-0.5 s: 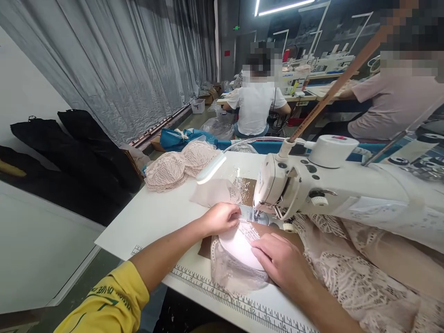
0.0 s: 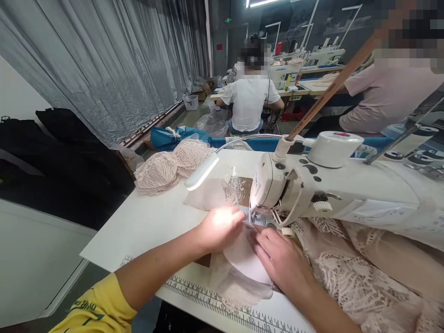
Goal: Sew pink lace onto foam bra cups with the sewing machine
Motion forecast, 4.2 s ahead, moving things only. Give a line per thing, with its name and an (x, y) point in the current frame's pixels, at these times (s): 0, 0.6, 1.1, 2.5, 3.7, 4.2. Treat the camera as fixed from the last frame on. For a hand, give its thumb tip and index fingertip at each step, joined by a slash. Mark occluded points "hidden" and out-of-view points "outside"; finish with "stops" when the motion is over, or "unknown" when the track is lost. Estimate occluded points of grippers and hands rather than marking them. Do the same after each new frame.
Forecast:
foam bra cup with pink lace: (241, 264) (237, 258) (232, 241) (230, 239) (233, 225) (235, 218)
left hand: (240, 224)/(242, 227) (244, 237)/(251, 222) (239, 227)/(249, 221) (245, 235)/(255, 230) (243, 228)/(254, 222) (243, 229)/(251, 218)
right hand: (260, 242)/(254, 237) (259, 239)/(253, 228) (265, 235)/(256, 225) (267, 241)/(252, 227) stops

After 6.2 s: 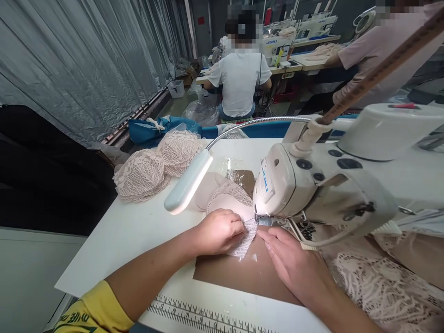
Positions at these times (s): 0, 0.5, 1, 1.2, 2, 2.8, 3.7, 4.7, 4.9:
left hand: (245, 235)/(240, 236) (247, 241)/(250, 234) (251, 246)/(259, 232) (250, 245)/(259, 230) (249, 244)/(258, 229) (247, 242)/(256, 231) (243, 242)/(254, 239) (244, 237)/(257, 226) (246, 234)/(258, 227)
right hand: (274, 244)/(257, 231) (277, 245)/(254, 233) (280, 246)/(258, 233) (279, 247)/(255, 234) (281, 243)/(258, 228) (282, 251)/(256, 236) (281, 255)/(257, 245) (281, 251)/(256, 236) (281, 245)/(257, 230)

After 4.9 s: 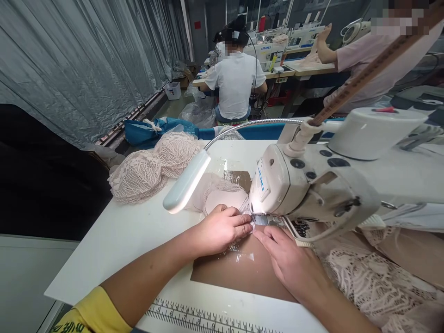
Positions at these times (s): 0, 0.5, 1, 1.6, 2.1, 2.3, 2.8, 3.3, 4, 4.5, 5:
foam bra cup with pink lace: (227, 203) (225, 198) (223, 207) (220, 226) (220, 226) (221, 225) (221, 230) (223, 249) (226, 238) (225, 231) (224, 218)
left hand: (243, 234)/(255, 226) (239, 227)/(252, 218) (239, 232)/(239, 220) (250, 244)/(253, 232) (252, 246)/(253, 226) (238, 262)/(249, 243) (242, 229)/(232, 239) (249, 234)/(244, 241) (238, 246)/(239, 245) (240, 245)/(254, 229) (237, 239)/(254, 228)
right hand: (277, 244)/(253, 230) (276, 241)/(252, 226) (276, 243)/(255, 228) (271, 243)/(253, 234) (272, 242)/(254, 232) (272, 241)/(254, 230) (261, 242)/(256, 227) (259, 239)/(251, 234) (271, 263)/(263, 264) (272, 257)/(256, 248) (274, 256)/(255, 246)

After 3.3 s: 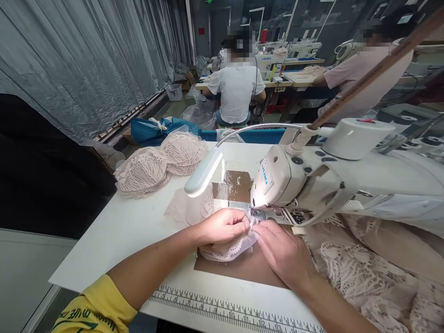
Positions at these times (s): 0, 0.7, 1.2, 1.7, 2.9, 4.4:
foam bra cup with pink lace: (226, 240) (228, 231) (227, 225) (226, 213) (216, 196) (233, 270)
left hand: (251, 227)/(246, 233) (240, 238)/(240, 238) (241, 238)/(254, 224) (239, 233)/(254, 223) (232, 215)/(236, 209) (248, 242)/(251, 237)
right hand: (259, 231)/(252, 227) (270, 252)/(263, 253) (270, 248)/(255, 241) (272, 247)/(255, 239) (282, 249)/(271, 236) (259, 241)/(250, 228)

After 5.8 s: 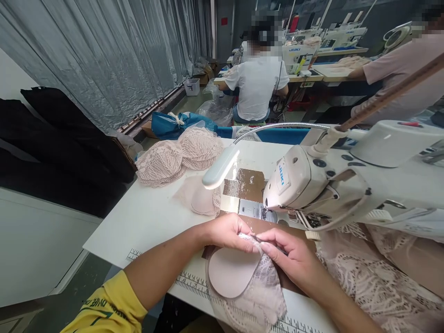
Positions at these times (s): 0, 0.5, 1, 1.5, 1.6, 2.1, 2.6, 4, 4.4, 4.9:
foam bra cup with pink lace: (243, 276) (243, 280) (252, 276) (250, 276) (251, 277) (250, 282) (252, 281) (279, 300) stops
foam bra cup with pink lace: (198, 196) (198, 196) (198, 196) (198, 196) (198, 196) (198, 196) (198, 196) (235, 273) (233, 274) (238, 264)
small metal thread snips: (264, 241) (265, 244) (270, 245) (273, 252) (268, 243) (270, 253) (274, 237) (276, 241) (281, 243) (281, 241)
left hand: (262, 254)/(249, 253) (242, 255)/(252, 249) (247, 241)/(253, 227) (258, 252)/(255, 250) (260, 250)/(258, 250) (261, 258)/(249, 262) (249, 241)/(234, 247) (259, 247)/(253, 241) (261, 247)/(258, 244) (231, 234)/(222, 231)
right hand: (261, 241)/(255, 244) (255, 245)/(251, 244) (258, 243)/(255, 250) (262, 250)/(255, 247) (268, 247)/(258, 238) (263, 254)/(253, 250) (270, 241)/(264, 234) (263, 233)/(262, 245) (266, 240)/(262, 237) (267, 237)/(270, 249)

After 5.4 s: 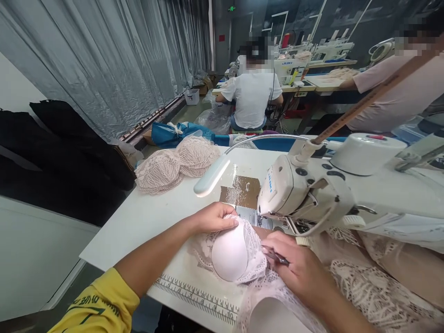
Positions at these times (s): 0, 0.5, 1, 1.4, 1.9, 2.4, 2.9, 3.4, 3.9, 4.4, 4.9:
foam bra cup with pink lace: (231, 253) (239, 239) (238, 231) (241, 223) (241, 220) (241, 217) (240, 214) (237, 211) (238, 209) stops
small metal thread snips: (275, 255) (267, 254) (266, 251) (265, 252) (264, 252) (264, 253) (261, 254) (263, 250) (262, 255) (264, 246) (263, 253)
left hand: (241, 225)/(236, 225) (249, 225)/(249, 217) (243, 247)/(256, 235) (241, 242)/(260, 231) (247, 235)/(260, 230) (246, 233)/(260, 228) (247, 234)/(260, 230) (250, 238)/(261, 230) (254, 239)/(262, 231) (254, 234)/(259, 227) (255, 236)/(260, 231)
right hand: (271, 252)/(264, 254) (274, 255)/(258, 249) (276, 253)/(258, 239) (278, 256)/(257, 234) (277, 256)/(257, 232) (279, 258)/(257, 235) (279, 254)/(257, 234) (278, 251)/(259, 231) (278, 254)/(258, 234) (280, 248)/(262, 228) (279, 254)/(259, 233)

